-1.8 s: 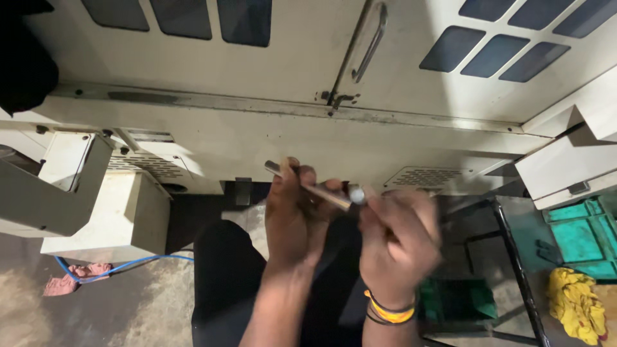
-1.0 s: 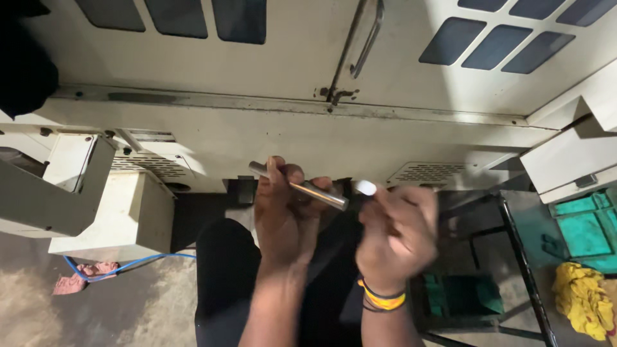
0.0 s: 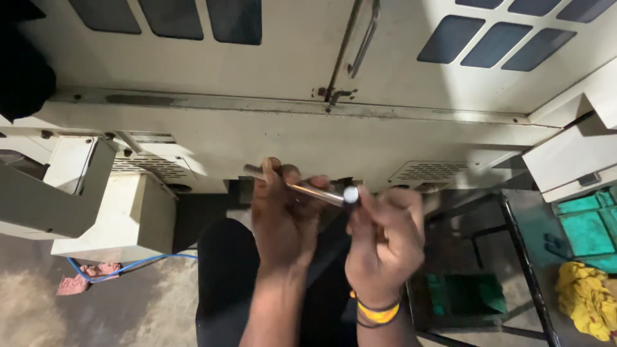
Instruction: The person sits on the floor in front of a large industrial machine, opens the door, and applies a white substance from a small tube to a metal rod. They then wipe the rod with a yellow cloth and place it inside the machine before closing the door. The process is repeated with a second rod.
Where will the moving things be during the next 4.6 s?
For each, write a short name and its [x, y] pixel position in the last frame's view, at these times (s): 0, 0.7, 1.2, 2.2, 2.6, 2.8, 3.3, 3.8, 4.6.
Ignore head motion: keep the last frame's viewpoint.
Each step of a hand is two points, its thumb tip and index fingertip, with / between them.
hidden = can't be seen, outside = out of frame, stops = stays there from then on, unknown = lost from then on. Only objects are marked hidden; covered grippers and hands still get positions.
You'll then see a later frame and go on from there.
shiny steel rod: [297, 187] [285, 182] [284, 182] [295, 189] [334, 204] [338, 207] [329, 201] [307, 191] [313, 185]
shiny steel rod: [351, 197] [355, 189] [386, 226] [380, 210] [403, 252] [419, 261] [411, 249] [390, 224] [422, 214]
left hand: [263, 172]/[278, 167] [255, 168]/[270, 163] [256, 169]/[269, 164] [264, 176]/[279, 168] [306, 179]/[324, 176] [312, 181]/[329, 178] [304, 180]/[320, 176] [280, 172]/[295, 166] [286, 171]/[300, 159]
right hand: [369, 210]/[370, 198] [362, 203]/[364, 189] [383, 223]/[391, 219] [378, 219]/[376, 194] [376, 250]/[368, 224] [380, 247]/[374, 233] [370, 235]/[361, 223] [365, 220]/[380, 196] [458, 203]/[454, 183]

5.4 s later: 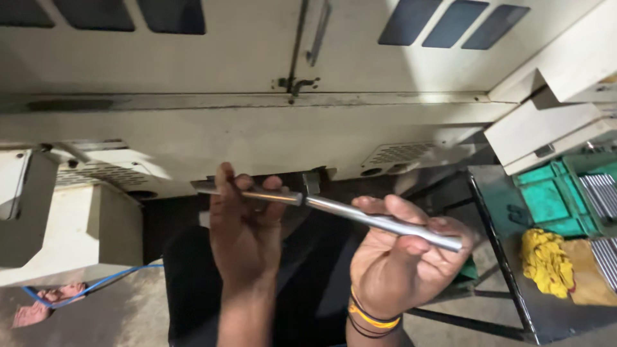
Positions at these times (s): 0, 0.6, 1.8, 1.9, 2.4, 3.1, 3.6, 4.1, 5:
shiny steel rod: [251, 193] [246, 197] [243, 287] [243, 302] [270, 285] [258, 255] [256, 220] [228, 198] [228, 188]
shiny steel rod: [382, 223] [367, 232] [320, 194] [318, 196] [323, 208] [332, 226] [351, 177] [345, 196] hidden
left hand: [218, 185]/[232, 169] [213, 189]/[225, 175] [254, 278]/[245, 278] [252, 293]/[242, 294] [278, 282]/[275, 262] [255, 250]/[253, 235] [249, 202]/[243, 187] [189, 180]/[200, 170] [190, 179]/[206, 166]
right hand: [419, 240]/[434, 221] [361, 246]/[386, 220] [326, 209]/[322, 179] [321, 211]/[316, 182] [310, 217]/[303, 203] [339, 258]/[309, 209] [355, 201]/[338, 173] [351, 201]/[320, 191] [343, 203]/[327, 214]

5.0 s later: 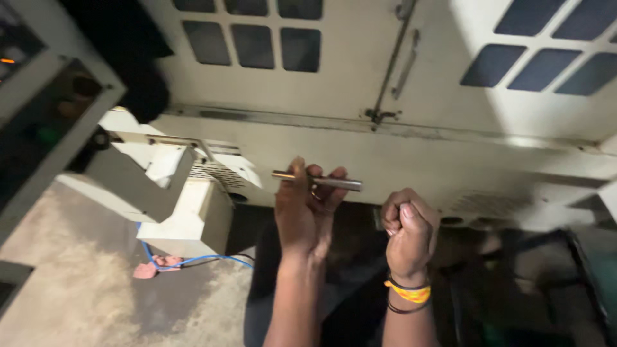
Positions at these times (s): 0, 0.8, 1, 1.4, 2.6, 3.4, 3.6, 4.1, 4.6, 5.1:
shiny steel rod: [317, 180] [327, 173] [316, 171] [312, 170] [394, 240] [374, 216] [382, 215] [387, 215] [392, 223] [394, 214]
shiny steel rod: hidden hidden hidden hidden [434, 264] [439, 242] [429, 220] [421, 210] [403, 220] [408, 213]
left hand: [293, 168]/[305, 162] [301, 158]/[312, 150] [307, 155]/[310, 148] [323, 165]/[312, 162] [392, 228]/[400, 211] [386, 234]/[385, 221] [389, 234]/[388, 221] [391, 232]/[381, 219] [391, 239]/[394, 212] [392, 228]/[396, 202]
right hand: [408, 207]/[393, 217] [398, 189]/[388, 198] [377, 192]/[366, 190] [373, 197]/[375, 187] [380, 236]/[396, 222] [398, 224]/[415, 227] [413, 212]/[424, 207] [413, 210]/[412, 193] [400, 222]/[400, 193] [409, 215]/[408, 188]

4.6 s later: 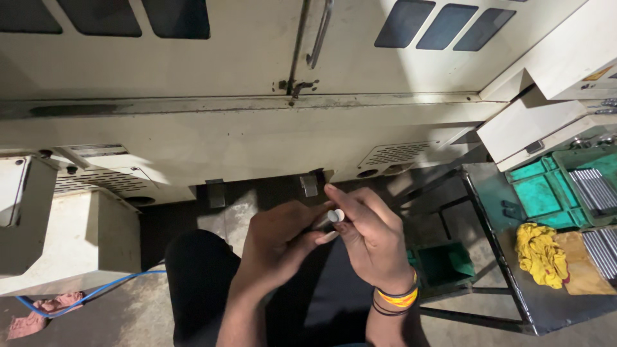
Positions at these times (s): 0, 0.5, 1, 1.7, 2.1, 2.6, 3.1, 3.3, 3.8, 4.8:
shiny steel rod: [327, 220] [329, 212] stops
shiny steel rod: [339, 216] [343, 207] [345, 204] [345, 202] [344, 201] [347, 202] stops
left hand: [329, 237]/[327, 207] [328, 227]/[328, 198] [333, 224]/[330, 193] [330, 224]/[328, 192] [333, 224]/[329, 193] [337, 224]/[332, 193] [339, 227]/[331, 195] stops
right hand: [335, 218]/[332, 188] [344, 208]/[339, 180] [343, 212]/[341, 171] [335, 211]/[337, 167] [340, 212]/[339, 166] [342, 214]/[340, 166] [338, 214]/[336, 175] [339, 213]/[334, 172] [335, 212]/[333, 173] [329, 215]/[329, 181]

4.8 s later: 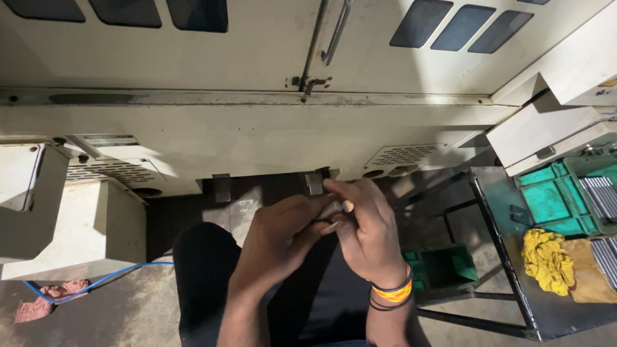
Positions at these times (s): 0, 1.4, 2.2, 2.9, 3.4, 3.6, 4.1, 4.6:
shiny steel rod: [332, 209] [327, 212] [324, 211] [322, 212] [301, 192] [258, 198] outside outside
shiny steel rod: [347, 206] [342, 208] [339, 208] [337, 208] [338, 195] [323, 185] [310, 82] [307, 87]
cream sliding machine door with six windows and long handle: [152, 43] [152, 43] [152, 43] [152, 43] [152, 43] [152, 43] [152, 43] outside
cream sliding machine door with six windows and short handle: [429, 45] [429, 45] [429, 45] [429, 45] [429, 45] [429, 45] [429, 45] outside
left hand: [336, 225]/[333, 197] [329, 228]/[330, 198] [327, 229]/[327, 198] [326, 231]/[325, 202] [309, 206]/[297, 200] [235, 167]/[253, 165] outside outside/[302, 10]
right hand: [330, 214]/[332, 181] [322, 220]/[331, 174] [321, 219]/[332, 169] [318, 220]/[330, 166] [321, 204]/[322, 167] [310, 182]/[309, 168] [307, 66]/[317, 41] [306, 89]/[311, 73]

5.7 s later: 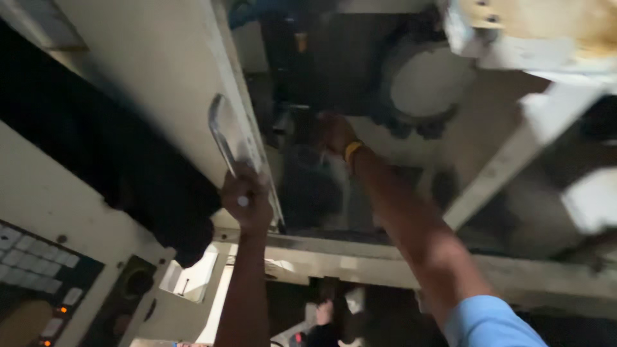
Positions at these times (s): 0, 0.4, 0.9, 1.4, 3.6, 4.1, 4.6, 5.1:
shiny steel rod: [243, 200] [234, 211] [234, 210] [238, 209] hidden hidden hidden hidden
shiny steel rod: [325, 152] [323, 140] [321, 126] hidden hidden hidden hidden hidden
cream sliding machine door with six windows and long handle: [169, 92] [155, 89] [151, 84] [158, 84] hidden [402, 137] [379, 99] [374, 88]
machined steel rod: [297, 107] [297, 107] [304, 112] hidden hidden [505, 189] hidden hidden
left hand: [258, 172]/[251, 179] [254, 179]/[252, 187] [254, 176]/[250, 195] [254, 179]/[251, 192] [383, 184]/[379, 185] [482, 245]/[475, 213] [488, 224]/[471, 226] [488, 220]/[471, 227]
right hand: [312, 133]/[314, 128] [284, 111]/[290, 106] [335, 105]/[319, 102] [299, 99]/[303, 97] [490, 275]/[497, 242] [493, 196]/[492, 191] [567, 100]/[583, 93] [527, 114]/[534, 107]

